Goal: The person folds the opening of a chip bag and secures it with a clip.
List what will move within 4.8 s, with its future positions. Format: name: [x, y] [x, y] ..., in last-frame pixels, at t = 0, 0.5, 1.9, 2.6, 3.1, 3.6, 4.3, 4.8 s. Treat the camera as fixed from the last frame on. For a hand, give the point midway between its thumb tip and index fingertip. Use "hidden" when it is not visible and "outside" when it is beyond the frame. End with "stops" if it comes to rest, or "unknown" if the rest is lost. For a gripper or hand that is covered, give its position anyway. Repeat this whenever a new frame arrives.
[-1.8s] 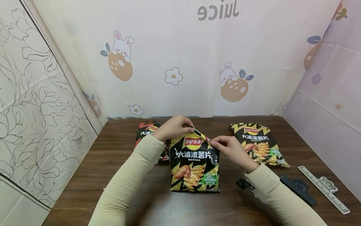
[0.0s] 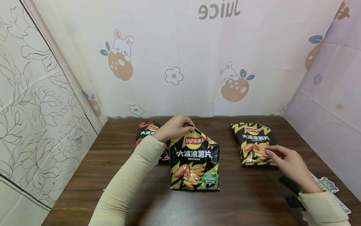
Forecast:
black bag clip: [292, 185] [292, 185] [292, 185] [295, 187] [297, 189] [297, 188] [282, 172] [266, 156]
right hand: [273, 151] [295, 160] [299, 183] unknown

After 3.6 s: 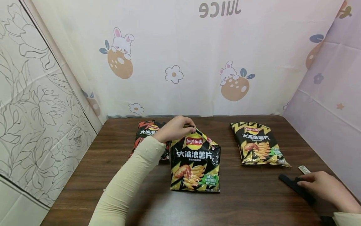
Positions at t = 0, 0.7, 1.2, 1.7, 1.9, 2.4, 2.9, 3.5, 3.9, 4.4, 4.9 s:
black bag clip: [297, 188] [282, 172] [267, 156] [248, 141] [240, 137] [222, 135] [216, 135] [214, 134] [213, 135] stops
right hand: [304, 184] [292, 166] [278, 151] [260, 136] [250, 132] [232, 131] [226, 131] [224, 131] [223, 132] stops

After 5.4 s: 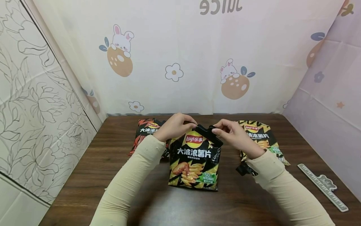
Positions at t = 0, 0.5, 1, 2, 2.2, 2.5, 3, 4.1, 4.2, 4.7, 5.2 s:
yellow and black chip bag: [194, 156] [196, 156] [196, 155] [198, 152] [199, 151] [198, 151] [198, 147] [200, 143] stops
black bag clip: [209, 134] [208, 134] [208, 134] [211, 133] [211, 133] [211, 132] [212, 128] [212, 125] [212, 125] [211, 124] [210, 123]
left hand: [202, 126] [202, 125] [203, 126] [188, 113] [185, 116] [183, 124] [191, 136] [189, 141] stops
right hand: [219, 130] [218, 131] [217, 130] [220, 127] [220, 126] [219, 125] [220, 122] [222, 117] [222, 117] [227, 119] [222, 136]

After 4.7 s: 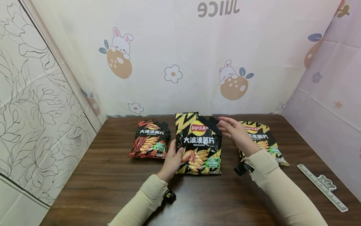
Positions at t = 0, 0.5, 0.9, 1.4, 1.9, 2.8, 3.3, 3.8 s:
yellow and black chip bag: [198, 144] [198, 143] [198, 142] [199, 140] [199, 138] stops
black bag clip: [210, 124] [209, 124] [208, 123] [209, 121] [209, 119] [207, 117] stops
left hand: [188, 142] [188, 141] [189, 139] [189, 136] stops
right hand: [225, 120] [221, 137] [220, 141] [220, 139] [220, 136] [219, 132] stops

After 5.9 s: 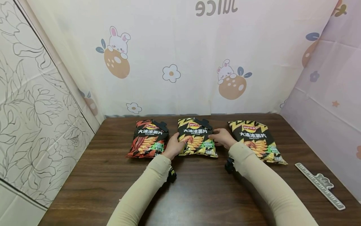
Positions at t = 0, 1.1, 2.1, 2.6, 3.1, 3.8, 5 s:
left hand: [187, 137] [205, 137] [230, 147] [237, 151] [241, 150] stops
right hand: [217, 134] [232, 126] [266, 130] [278, 133] [281, 137] unknown

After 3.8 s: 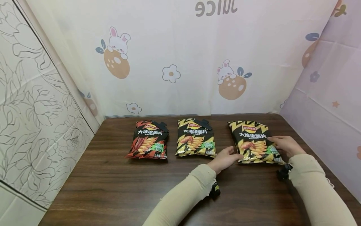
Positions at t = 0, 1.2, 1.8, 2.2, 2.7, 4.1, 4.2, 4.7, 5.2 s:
yellow and black chip bag: [254, 142] [252, 142] [250, 143] [249, 144] [244, 145] [219, 144] [217, 144] [206, 144] [199, 146]
left hand: [245, 151] [243, 152] [240, 153] [240, 153] [234, 153] [208, 147] [206, 147] [196, 148] [191, 149]

